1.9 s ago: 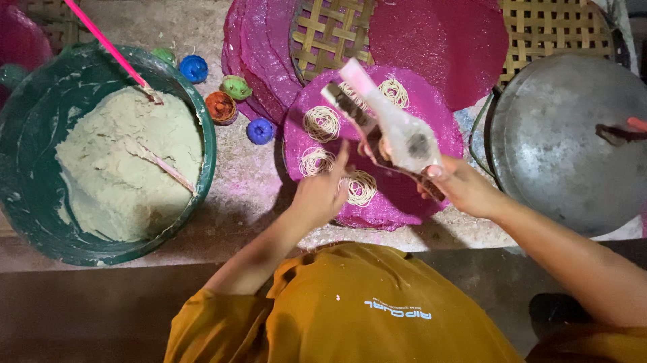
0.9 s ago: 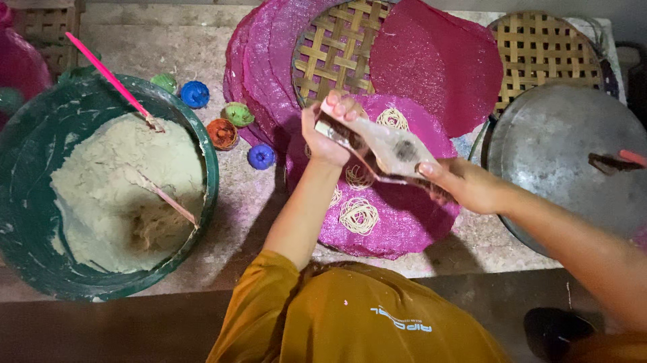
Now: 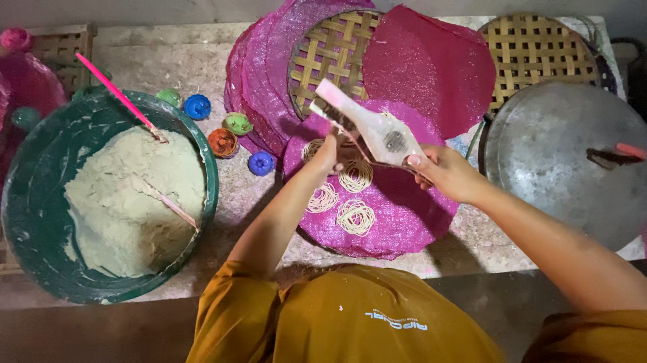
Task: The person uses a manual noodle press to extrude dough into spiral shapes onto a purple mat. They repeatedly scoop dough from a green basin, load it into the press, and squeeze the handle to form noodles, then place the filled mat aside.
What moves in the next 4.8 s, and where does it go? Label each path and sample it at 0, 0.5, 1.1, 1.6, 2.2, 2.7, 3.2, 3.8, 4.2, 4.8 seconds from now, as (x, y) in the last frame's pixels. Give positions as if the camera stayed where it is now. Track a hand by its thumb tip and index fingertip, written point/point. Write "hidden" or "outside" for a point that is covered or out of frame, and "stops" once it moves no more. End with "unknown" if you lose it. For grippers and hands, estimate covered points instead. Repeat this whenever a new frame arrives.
manual noodle press: (379, 136) (402, 150) (412, 142) (417, 129) (433, 115) (413, 183) (410, 172) (405, 157) (425, 148) (318, 262)
left hand: (343, 119)/(362, 129) (318, 105)/(355, 107) (342, 76)/(358, 96) (349, 66)/(366, 85) (389, 129)/(381, 123) (343, 114)/(363, 132) (345, 114)/(359, 131) (339, 110)/(358, 122) (384, 167)/(378, 153) (382, 277)/(389, 266)
right hand: (411, 157)/(412, 173) (438, 171)/(430, 205) (442, 155)/(450, 187) (449, 144)/(455, 170) (455, 145)/(452, 158) (447, 194)/(440, 225) (437, 189)/(440, 184) (437, 180)/(443, 178) (452, 177)/(452, 183) (378, 281)/(391, 220)

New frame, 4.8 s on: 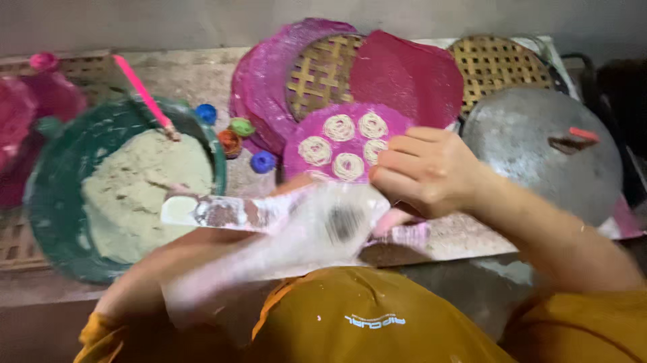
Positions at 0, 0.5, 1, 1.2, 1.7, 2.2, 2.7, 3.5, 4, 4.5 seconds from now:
manual noodle press: (318, 224) (264, 315) (174, 212) (85, 207) (64, 224) (69, 220) (156, 213) (201, 189) (157, 169) (166, 174)
dough-covered pale pink spoon: (177, 189) (177, 189) (199, 181) (205, 179) (150, 180) (168, 211) (199, 196) (194, 200) (204, 193) (218, 188)
left hand: (376, 235)/(382, 226) (235, 299)/(250, 286) (182, 260)/(208, 239) (115, 225)/(103, 214) (99, 223)/(91, 220) (100, 221)/(81, 221) (186, 220)/(150, 191) (217, 209)/(189, 177) (169, 174)/(137, 152) (168, 178)/(136, 150)
right hand: (373, 235)/(380, 179) (293, 319)/(309, 306) (222, 149)/(178, 141) (218, 190)/(231, 170) (172, 170)/(172, 169) (182, 214)/(176, 213) (216, 191)/(217, 193) (225, 209)/(210, 198) (244, 211)/(221, 187) (253, 197)/(239, 181)

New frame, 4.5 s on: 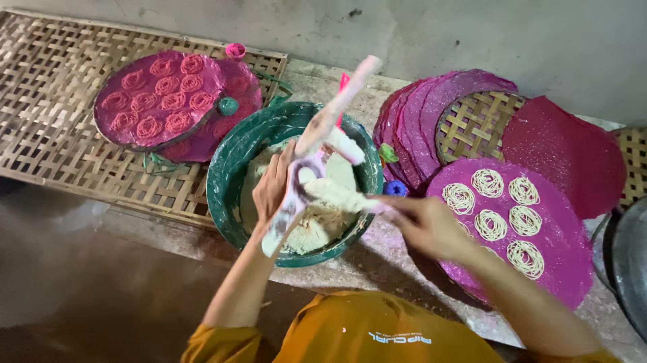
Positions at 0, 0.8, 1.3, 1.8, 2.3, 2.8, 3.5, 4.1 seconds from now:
manual noodle press: (306, 171) (322, 193) (297, 182) (298, 172) (352, 178) (485, 316) (551, 266) outside
purple mat on tray with noodle spirals: (508, 232) (508, 232) (508, 232) (508, 232) (508, 232) (508, 232) (508, 232) (474, 220)
dough-covered pale pink spoon: (349, 200) (337, 200) (331, 179) (325, 193) (318, 189) (312, 186) stops
left hand: (305, 175)/(292, 144) (336, 202)/(336, 181) (312, 192)/(298, 172) (305, 183)/(265, 149) (355, 236)/(356, 207) (474, 311)/(472, 292) (424, 247)/(407, 209) (393, 193)/(393, 174)
right hand: (384, 220)/(371, 200) (387, 215)/(363, 200) (367, 206)/(353, 181) (352, 209)/(336, 186) (422, 168)/(394, 128) (515, 358)/(544, 351) (551, 358)/(531, 324) (626, 354)/(602, 296)

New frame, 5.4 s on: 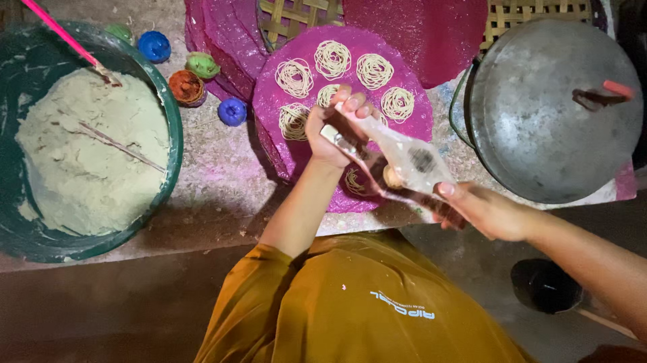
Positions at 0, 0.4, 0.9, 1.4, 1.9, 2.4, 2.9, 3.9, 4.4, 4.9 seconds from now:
manual noodle press: (399, 163) (413, 171) (426, 167) (474, 159) (469, 126) (475, 123) (491, 122) (469, 194) (492, 204) (492, 204)
purple mat on tray with noodle spirals: (344, 116) (344, 116) (344, 116) (344, 116) (344, 116) (344, 116) (344, 116) (344, 116) (344, 116) (345, 130)
left hand: (328, 104)/(338, 101) (318, 94)/(335, 99) (345, 125)/(358, 123) (356, 143)/(358, 117) (353, 61)/(366, 73) (353, 53)/(369, 66) (391, 83)/(403, 82) (253, 136)/(255, 123) (270, 135)/(257, 110) (268, 135)/(257, 112)
right hand: (445, 185)/(436, 220) (444, 186)/(437, 222) (438, 174)/(423, 187) (462, 177)/(430, 184) (450, 155)/(445, 181) (446, 152)/(447, 183) (456, 145)/(452, 167) (446, 215)/(477, 213) (409, 177)/(405, 164) (392, 165)/(392, 133)

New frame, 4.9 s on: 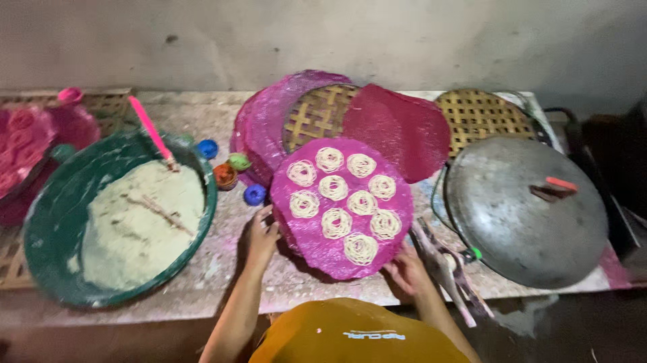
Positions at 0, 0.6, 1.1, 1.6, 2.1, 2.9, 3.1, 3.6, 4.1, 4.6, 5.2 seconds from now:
manual noodle press: (447, 267) (447, 267) (447, 267) (447, 267) (447, 267) (447, 267) (447, 267) (471, 241) (286, 197) (277, 191) (282, 176)
purple mat on tray with noodle spirals: (342, 207) (392, 173) (466, 135) stops
dark red mesh mat: (397, 129) (397, 129) (397, 129) (377, 123) (372, 122) (325, 196) (325, 203) (338, 206) (340, 200) stops
round woven bamboo tray: (323, 119) (323, 119) (323, 119) (323, 119) (333, 125) (323, 196) (322, 201) (336, 205) (339, 199) stops
left hand: (280, 215)/(274, 197) (287, 223)/(279, 202) (281, 221)/(278, 205) (298, 163)/(291, 151) (310, 144)/(304, 138) (281, 245)/(276, 238) (284, 245)/(272, 237) (292, 245)/(280, 232) (251, 179)/(288, 172) (244, 183)/(264, 194) (250, 172)/(267, 182)
right hand: (389, 247)/(389, 219) (425, 225)/(431, 201) (457, 171)/(483, 154) (379, 175)/(391, 155) (385, 129)/(390, 130) (306, 259)/(309, 232) (402, 249)/(426, 220) (482, 285)/(492, 272) (380, 235)/(377, 262) (349, 224)/(368, 243) (352, 208)/(370, 219)

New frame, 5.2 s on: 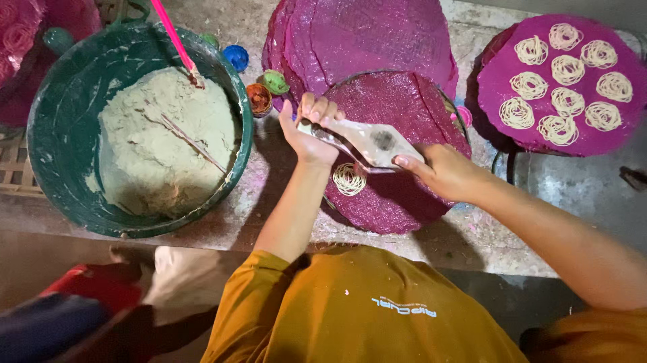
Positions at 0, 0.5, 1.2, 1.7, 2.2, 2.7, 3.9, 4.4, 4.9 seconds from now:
manual noodle press: (369, 143) (379, 130) (355, 110) (342, 95) (350, 87) (373, 78) outside (24, 150) (20, 160)
dough-covered pale pink spoon: (192, 142) (192, 142) (192, 142) (192, 142) (192, 142) (192, 142) (192, 142) (192, 142) (210, 118)
left hand: (285, 97)/(305, 114) (322, 125)/(346, 132) (266, 68)/(294, 85) (262, 66)/(285, 84) (268, 50)/(291, 60) (328, 111)/(319, 89) (186, 260)/(211, 239) (166, 184)/(175, 169) (138, 181)/(104, 164)
right hand: (399, 160)/(413, 172) (400, 148)/(402, 161) (391, 127)/(393, 155) (378, 117)/(381, 122) (382, 109)/(392, 118) (392, 102)/(395, 107) (285, 306)/(297, 279) (202, 92)/(175, 41) (251, 124)/(246, 116)

